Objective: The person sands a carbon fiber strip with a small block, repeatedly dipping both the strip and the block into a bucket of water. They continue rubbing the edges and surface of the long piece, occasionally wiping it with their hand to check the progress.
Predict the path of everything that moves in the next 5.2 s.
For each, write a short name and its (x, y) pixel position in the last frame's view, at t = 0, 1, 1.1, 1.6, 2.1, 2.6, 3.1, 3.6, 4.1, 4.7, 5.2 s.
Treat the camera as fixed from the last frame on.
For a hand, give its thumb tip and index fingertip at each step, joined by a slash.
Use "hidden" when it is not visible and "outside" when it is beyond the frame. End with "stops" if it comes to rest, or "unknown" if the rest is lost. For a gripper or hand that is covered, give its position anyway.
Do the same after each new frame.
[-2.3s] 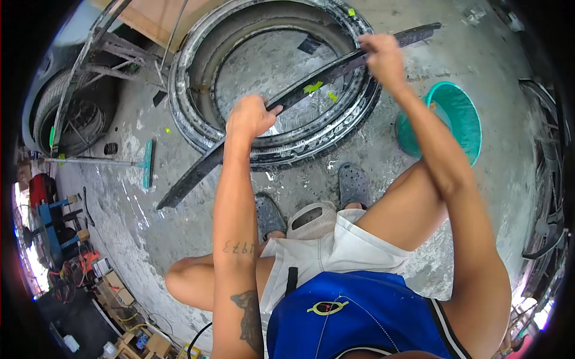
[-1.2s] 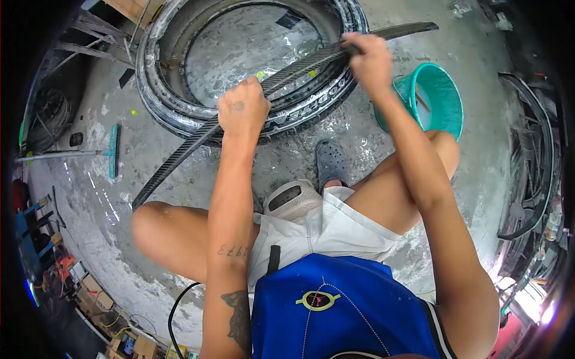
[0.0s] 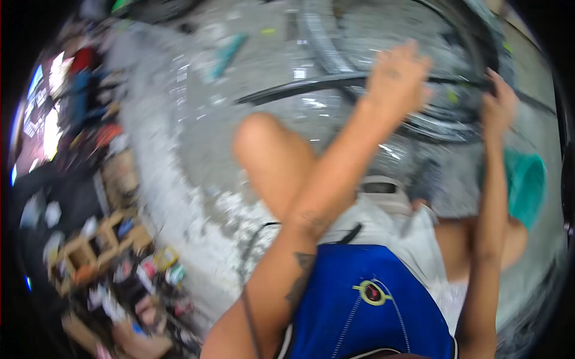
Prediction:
long black carbon fiber strip: (422, 78) (414, 77) (415, 78) (410, 75) (455, 83) (447, 82) (445, 83) (445, 82) (448, 83) (430, 78) (424, 77)
left hand: (427, 90)/(422, 60) (345, 231)/(340, 196) (346, 232)/(341, 196) (337, 222)/(325, 186) (331, 209)/(311, 177) (336, 208)/(315, 175) (313, 178)/(277, 145) (330, 203)/(301, 173) (313, 201)/(288, 173) (318, 197)/(289, 168) (316, 202)/(284, 173)
right hand: (491, 92)/(488, 68) (487, 83)/(489, 71) (487, 84)/(488, 73) (486, 83)/(486, 65) (492, 94)/(495, 77) (492, 96)/(494, 77) (493, 99)/(495, 79) (492, 97)/(495, 78) (492, 94)/(494, 76) (492, 93)/(491, 74) (492, 92)/(490, 71)

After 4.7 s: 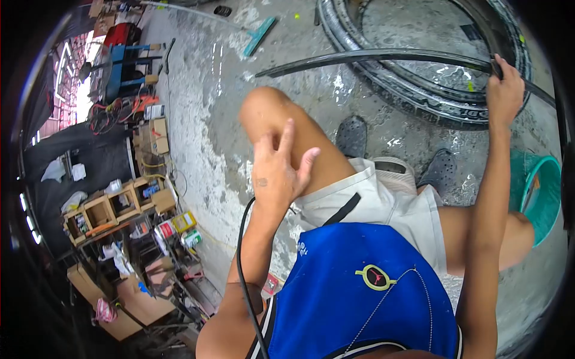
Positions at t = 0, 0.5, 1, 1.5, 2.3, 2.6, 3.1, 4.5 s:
long black carbon fiber strip: (436, 57) (432, 57) (433, 56) (443, 57) (425, 55) (431, 56) (444, 60) (413, 54)
small dark sanding block: (497, 69) (498, 70) (498, 69) (495, 67) (506, 72) (428, 57) (532, 196) (418, 53)
left hand: (314, 149)/(289, 120) (311, 153)/(286, 126) (307, 142)/(287, 116) (344, 73)/(311, 43) (353, 63)/(332, 57) (352, 62)/(332, 54) (371, 63)/(349, 57) (379, 60)/(358, 54)
right hand: (499, 73)/(496, 53) (501, 73)/(497, 52) (499, 72)/(497, 53) (498, 70)/(497, 52) (500, 71)/(496, 53) (446, 66)/(431, 45) (531, 181)/(531, 189) (439, 61)/(424, 42)

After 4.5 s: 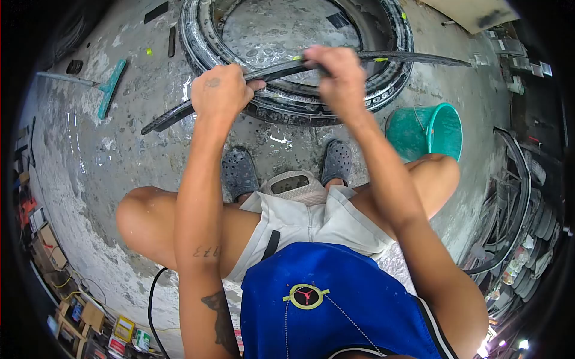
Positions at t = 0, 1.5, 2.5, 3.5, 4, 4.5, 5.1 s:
long black carbon fiber strip: (305, 65) (305, 64) (303, 64) (301, 66) (314, 63) (324, 61) (336, 62)
small dark sanding block: (312, 63) (348, 54) (366, 55) (367, 54) (385, 57) (388, 56) (366, 55)
right hand: (335, 66)/(321, 49) (342, 55)/(330, 45) (360, 50)/(351, 40) (356, 50)/(353, 41) (372, 51)/(369, 44) (376, 48)/(375, 43) (365, 56)/(360, 47)

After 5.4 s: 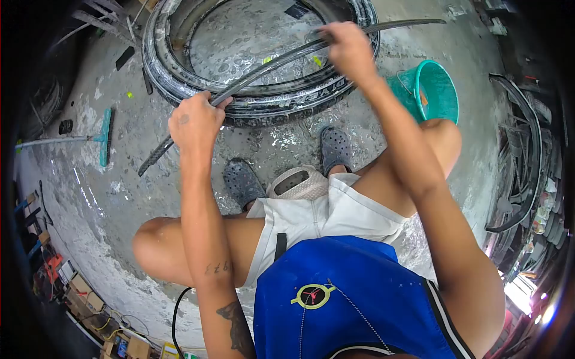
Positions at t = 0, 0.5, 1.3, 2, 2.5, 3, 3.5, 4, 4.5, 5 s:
long black carbon fiber strip: (289, 56) (295, 58) (291, 52) (272, 61) (268, 59) (267, 61) (277, 57) (284, 55) (312, 43) (324, 41)
small dark sanding block: (327, 37) (338, 36) (326, 38) (316, 39) (310, 41) (320, 37) (318, 38) (313, 40) (426, 80) (404, 61)
left hand: (227, 96)/(207, 99) (220, 105)/(207, 103) (222, 94)/(206, 94) (221, 96)/(205, 92) (222, 94)/(205, 90) (224, 96)/(204, 94) (223, 94)/(207, 97) (222, 96)/(206, 98) (238, 85)/(217, 84) (259, 73)/(238, 75)
right hand: (327, 37)/(316, 29) (339, 37)/(330, 29) (275, 65)/(255, 56) (318, 37)/(305, 28) (311, 41)/(296, 33) (314, 35)/(302, 29) (316, 40)/(305, 30) (321, 39)/(308, 30) (424, 75)/(424, 75) (406, 86)/(409, 80)

